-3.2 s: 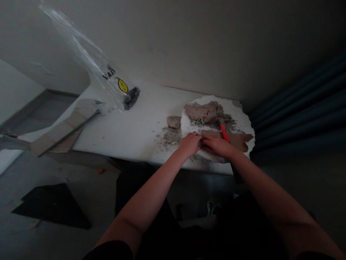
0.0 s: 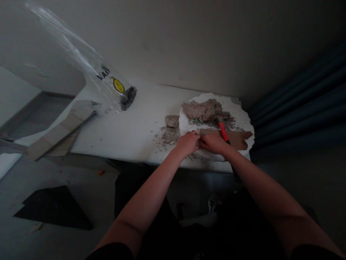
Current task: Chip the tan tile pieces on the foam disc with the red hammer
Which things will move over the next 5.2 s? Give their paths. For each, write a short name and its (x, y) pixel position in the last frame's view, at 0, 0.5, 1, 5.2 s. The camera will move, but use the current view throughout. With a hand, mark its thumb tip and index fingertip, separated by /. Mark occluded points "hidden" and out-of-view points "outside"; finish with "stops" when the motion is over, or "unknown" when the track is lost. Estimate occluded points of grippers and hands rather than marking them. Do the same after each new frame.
left hand: (198, 147)/(198, 142) (198, 148)/(199, 140) (193, 138)/(192, 140) unknown
right hand: (200, 143)/(202, 145) (210, 128)/(214, 135) (205, 137)/(209, 141) unknown

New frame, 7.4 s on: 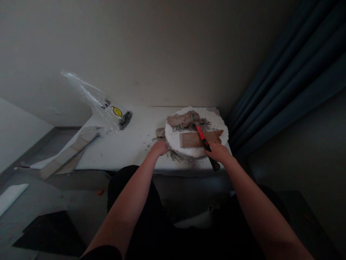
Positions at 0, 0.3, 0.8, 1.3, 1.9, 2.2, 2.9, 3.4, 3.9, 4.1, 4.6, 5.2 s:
red and black hammer: (204, 142) (204, 142) (204, 142) (204, 142) (204, 142) (204, 142) (207, 138) (201, 150) (204, 152) (209, 150) stops
left hand: (165, 150)/(165, 152) (173, 142)/(172, 141) (182, 144)/(182, 144) stops
right hand: (205, 151)/(208, 146) (204, 152)/(208, 146) (204, 152)/(207, 145) (204, 153)/(207, 145) (204, 153)/(207, 146) (204, 153)/(207, 146) (205, 145)/(205, 136) (203, 157)/(200, 145) (207, 161)/(204, 148) (210, 157)/(208, 145) stops

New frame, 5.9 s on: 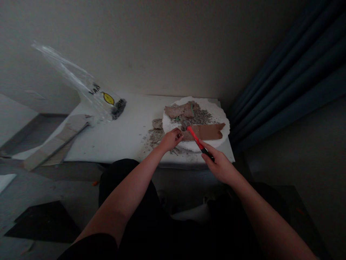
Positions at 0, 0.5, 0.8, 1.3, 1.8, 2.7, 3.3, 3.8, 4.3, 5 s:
left hand: (183, 137)/(181, 138) (182, 137)/(180, 138) (182, 137)/(181, 138) (183, 138)/(181, 138) (183, 138)/(181, 139) (183, 139)/(182, 140) (183, 139)/(181, 141) (183, 140)/(181, 140) (180, 143)/(181, 136) (165, 133)/(165, 128)

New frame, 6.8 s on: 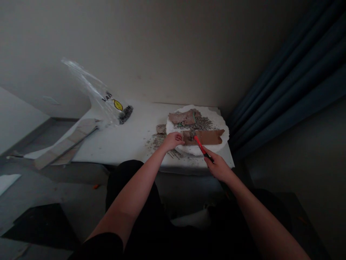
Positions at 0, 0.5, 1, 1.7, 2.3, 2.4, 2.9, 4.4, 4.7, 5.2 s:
left hand: (184, 142)/(183, 138) (186, 139)/(186, 139) (186, 140)/(185, 141) (187, 142)/(186, 143) (187, 143)/(185, 144) (187, 143)/(185, 144) (187, 143)/(185, 144) (186, 143)/(185, 143) (178, 139)/(182, 136) (169, 139)/(170, 135)

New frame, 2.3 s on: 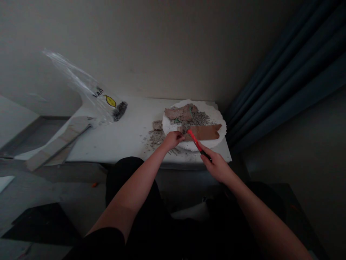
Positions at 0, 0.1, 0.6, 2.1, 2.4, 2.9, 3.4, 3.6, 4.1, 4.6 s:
left hand: (184, 139)/(182, 140) (184, 139)/(182, 140) (185, 140)/(182, 141) (183, 139)/(182, 139) (175, 136)/(179, 133) (165, 136)/(167, 132) (183, 139)/(182, 139) (183, 139)/(181, 139) (174, 135)/(176, 133) (165, 138)/(164, 134)

